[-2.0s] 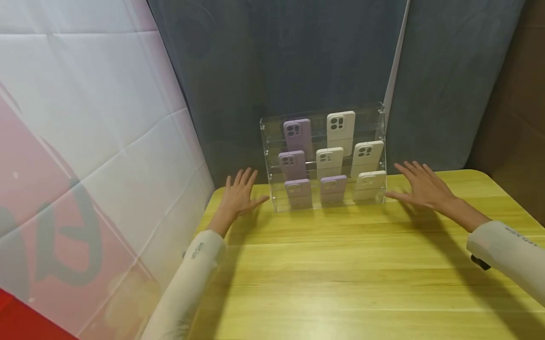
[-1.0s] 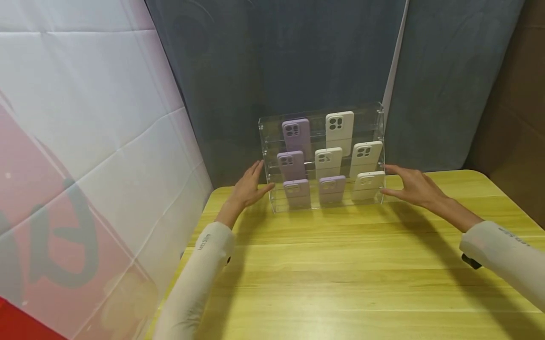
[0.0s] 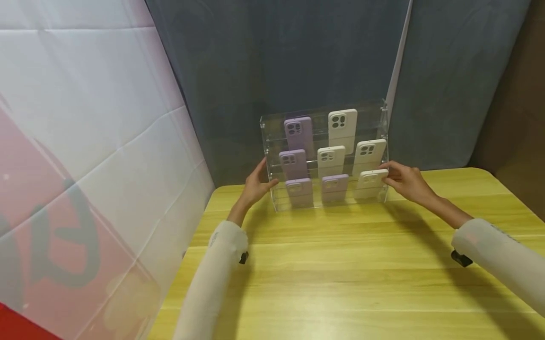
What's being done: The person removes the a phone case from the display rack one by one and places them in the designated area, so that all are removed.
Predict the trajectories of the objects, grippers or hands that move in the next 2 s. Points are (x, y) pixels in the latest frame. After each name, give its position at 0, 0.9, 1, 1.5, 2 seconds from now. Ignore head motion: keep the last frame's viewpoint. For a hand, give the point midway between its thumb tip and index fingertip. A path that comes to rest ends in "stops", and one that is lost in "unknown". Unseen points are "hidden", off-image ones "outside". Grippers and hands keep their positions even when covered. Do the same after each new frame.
white phone case: (371, 183) (372, 172) (372, 171) (370, 167) (360, 175)
right hand: (367, 175) (370, 162) (370, 160) (369, 153) (359, 157)

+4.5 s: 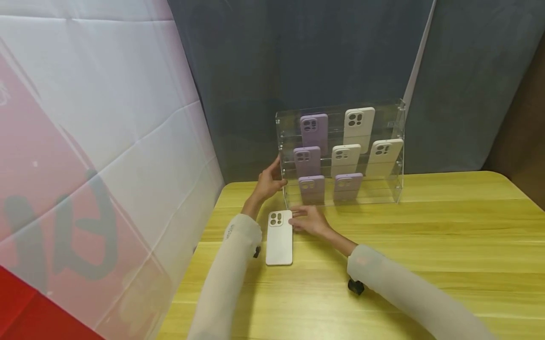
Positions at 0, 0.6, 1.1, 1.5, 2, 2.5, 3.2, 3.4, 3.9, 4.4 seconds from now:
right hand: (278, 215) (271, 218) (271, 219) (278, 218) (294, 216) (312, 214) (335, 206) (341, 202) (354, 190) (352, 180)

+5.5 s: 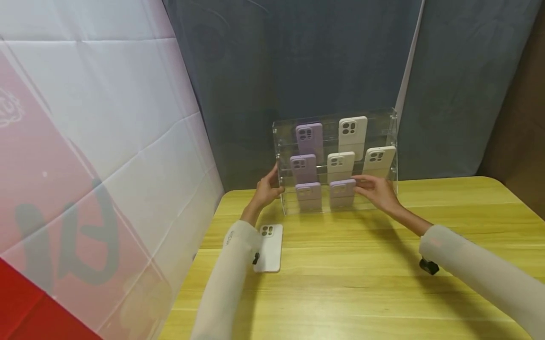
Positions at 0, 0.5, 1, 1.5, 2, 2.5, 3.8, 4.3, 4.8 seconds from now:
purple phone case: (342, 194) (341, 190) (340, 183) (339, 179) (335, 183) (327, 204) (300, 235) (294, 240) (294, 243)
right hand: (340, 184) (340, 180) (341, 174) (340, 167) (335, 168) (324, 183) (299, 212) (293, 218) (293, 221)

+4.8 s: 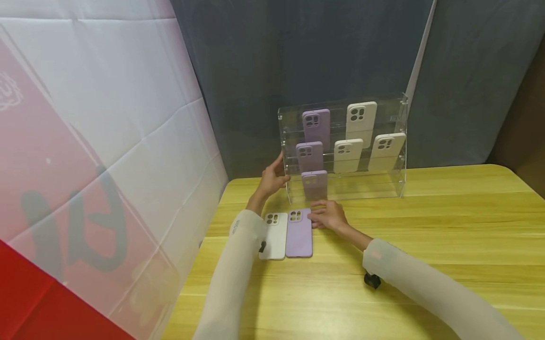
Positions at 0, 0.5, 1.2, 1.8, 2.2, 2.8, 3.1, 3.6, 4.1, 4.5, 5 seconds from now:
purple phone case: (315, 185) (315, 185) (315, 185) (315, 185) (315, 185) (315, 185) (315, 184) (314, 179) (316, 174) (320, 171) (322, 180)
right hand: (298, 211) (298, 212) (303, 209) (316, 194) (319, 184) (313, 176) (312, 176) (312, 170) (314, 165) (318, 161) (319, 164)

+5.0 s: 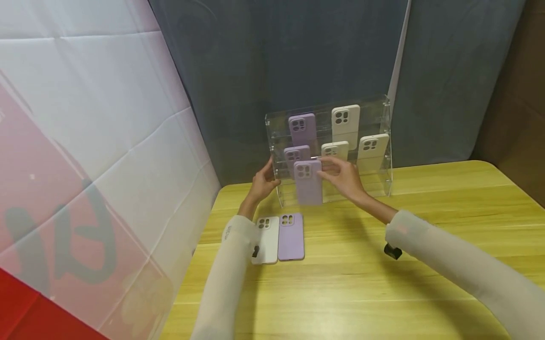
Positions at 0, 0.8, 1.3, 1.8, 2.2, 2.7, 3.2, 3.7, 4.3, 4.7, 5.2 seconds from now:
purple phone case: (309, 182) (316, 207) (316, 214) (316, 221) (317, 228) (317, 234) stops
right hand: (307, 167) (312, 187) (312, 193) (313, 199) (313, 207) (312, 212) (313, 212) (315, 212) (327, 203) (341, 192) (359, 178)

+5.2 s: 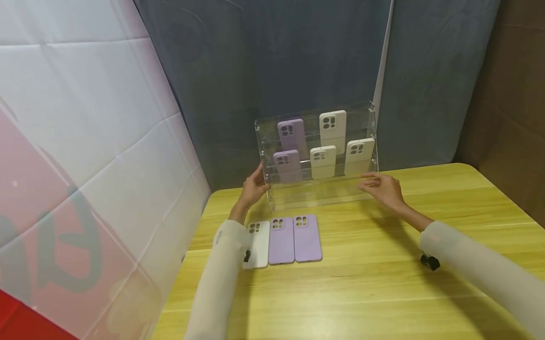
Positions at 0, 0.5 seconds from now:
right hand: (347, 181) (357, 168)

